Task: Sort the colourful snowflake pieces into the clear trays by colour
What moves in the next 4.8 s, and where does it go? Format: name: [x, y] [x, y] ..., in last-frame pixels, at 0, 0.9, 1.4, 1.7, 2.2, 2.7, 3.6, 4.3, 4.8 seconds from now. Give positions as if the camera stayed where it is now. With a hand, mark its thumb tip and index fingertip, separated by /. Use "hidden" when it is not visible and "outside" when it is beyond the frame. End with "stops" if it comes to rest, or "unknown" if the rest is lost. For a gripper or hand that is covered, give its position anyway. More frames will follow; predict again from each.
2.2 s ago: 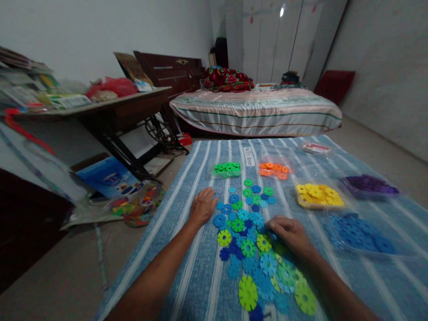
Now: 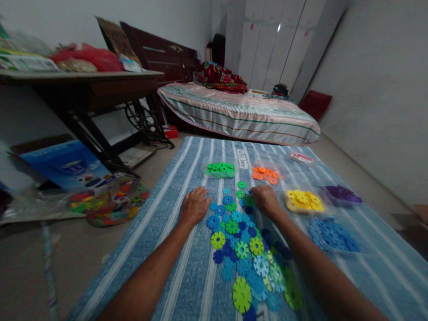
blue snowflake piece: [227, 200] [227, 200] [225, 201] [228, 199] [294, 214] hidden hidden hidden hidden
right hand: [254, 193]/[253, 197] [260, 212]/[259, 215] [223, 203]/[229, 202] [231, 197]/[232, 203] [302, 212]/[298, 216] [277, 222]/[275, 224] [224, 206]/[225, 212] [318, 222]/[317, 225] [215, 230]/[217, 224]

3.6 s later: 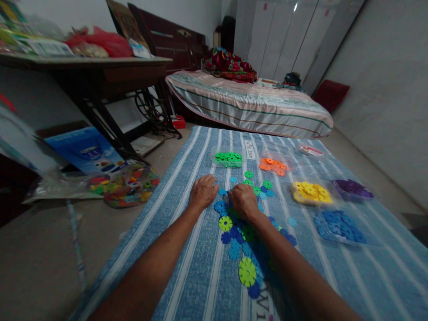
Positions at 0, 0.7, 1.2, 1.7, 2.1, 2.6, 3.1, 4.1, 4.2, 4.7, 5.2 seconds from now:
right hand: [230, 192]/[231, 198] [323, 211]/[321, 215] [221, 214]/[223, 209] [222, 206]/[222, 210] [319, 202]/[316, 205] [278, 226]/[273, 224] [251, 216]/[247, 209] [269, 228]/[264, 226] [255, 237]/[252, 234] [226, 258]/[226, 255] [234, 255]/[233, 256]

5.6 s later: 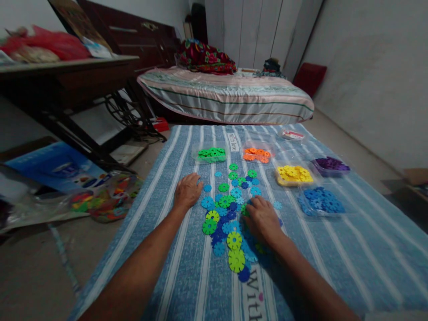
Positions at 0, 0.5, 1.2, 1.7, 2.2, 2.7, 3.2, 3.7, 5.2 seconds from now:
green snowflake piece: [223, 187] [223, 187] [223, 187] [224, 189] [220, 176] hidden hidden hidden hidden
green snowflake piece: [225, 202] [225, 202] [225, 202] [225, 202] [225, 202] [225, 202] [227, 204] [217, 177] hidden
right hand: [245, 217]/[246, 214] [247, 206]/[247, 213] [222, 160]/[223, 167] [226, 194]/[226, 193] [221, 174]/[224, 179] [222, 183]/[222, 184] [229, 211]/[226, 204] [219, 174]/[223, 174] [275, 242]/[268, 233]

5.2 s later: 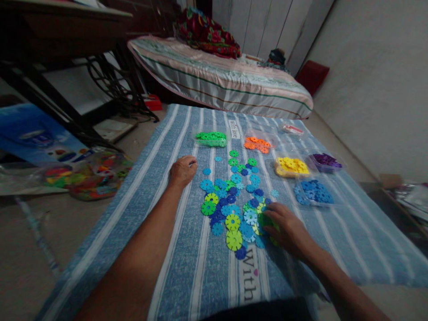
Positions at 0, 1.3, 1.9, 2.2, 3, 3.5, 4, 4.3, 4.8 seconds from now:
green snowflake piece: [265, 218] [229, 154] hidden hidden hidden hidden hidden hidden hidden
green snowflake piece: hidden hidden hidden hidden [248, 207] [242, 199] [222, 167] hidden hidden
right hand: [268, 226]/[262, 218] [231, 146]/[234, 157] [252, 186]/[249, 187] [258, 211]/[246, 206] [253, 208]/[249, 204] [246, 196]/[243, 198] [225, 165]/[225, 166] [218, 140]/[219, 144] [246, 199]/[242, 196]

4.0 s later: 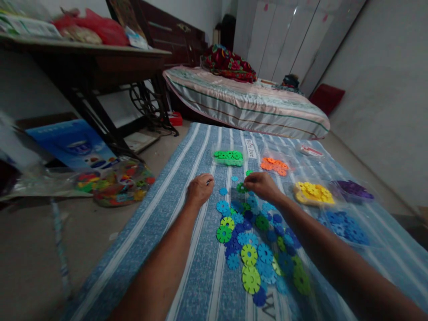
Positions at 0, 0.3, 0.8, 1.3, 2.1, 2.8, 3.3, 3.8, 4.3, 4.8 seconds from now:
right hand: [245, 185]/[245, 186] [240, 159]/[240, 163] [265, 224]/[261, 220] [266, 222]/[265, 223] [234, 218]/[231, 215] [242, 213]/[238, 213] [242, 170]/[239, 171] [246, 215]/[243, 211] [245, 222]/[242, 217] [252, 205]/[250, 209]

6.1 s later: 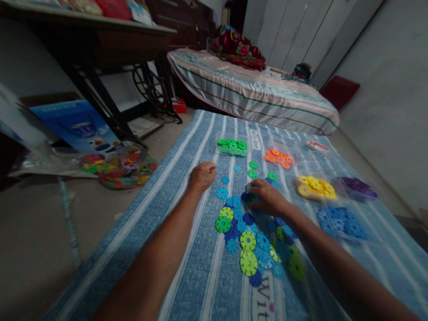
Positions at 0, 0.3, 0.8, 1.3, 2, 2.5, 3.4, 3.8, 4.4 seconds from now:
green snowflake piece: hidden [251, 208] [239, 139] hidden hidden hidden hidden hidden hidden
green snowflake piece: [223, 224] [223, 224] [223, 224] [223, 224] [237, 159] hidden hidden hidden hidden
green snowflake piece: hidden hidden hidden [260, 180] hidden hidden [248, 151] hidden hidden
right hand: [251, 207]/[247, 198] [254, 207]/[252, 207] [246, 144]/[245, 143] [222, 235]/[220, 218] [237, 157]/[238, 161] unknown

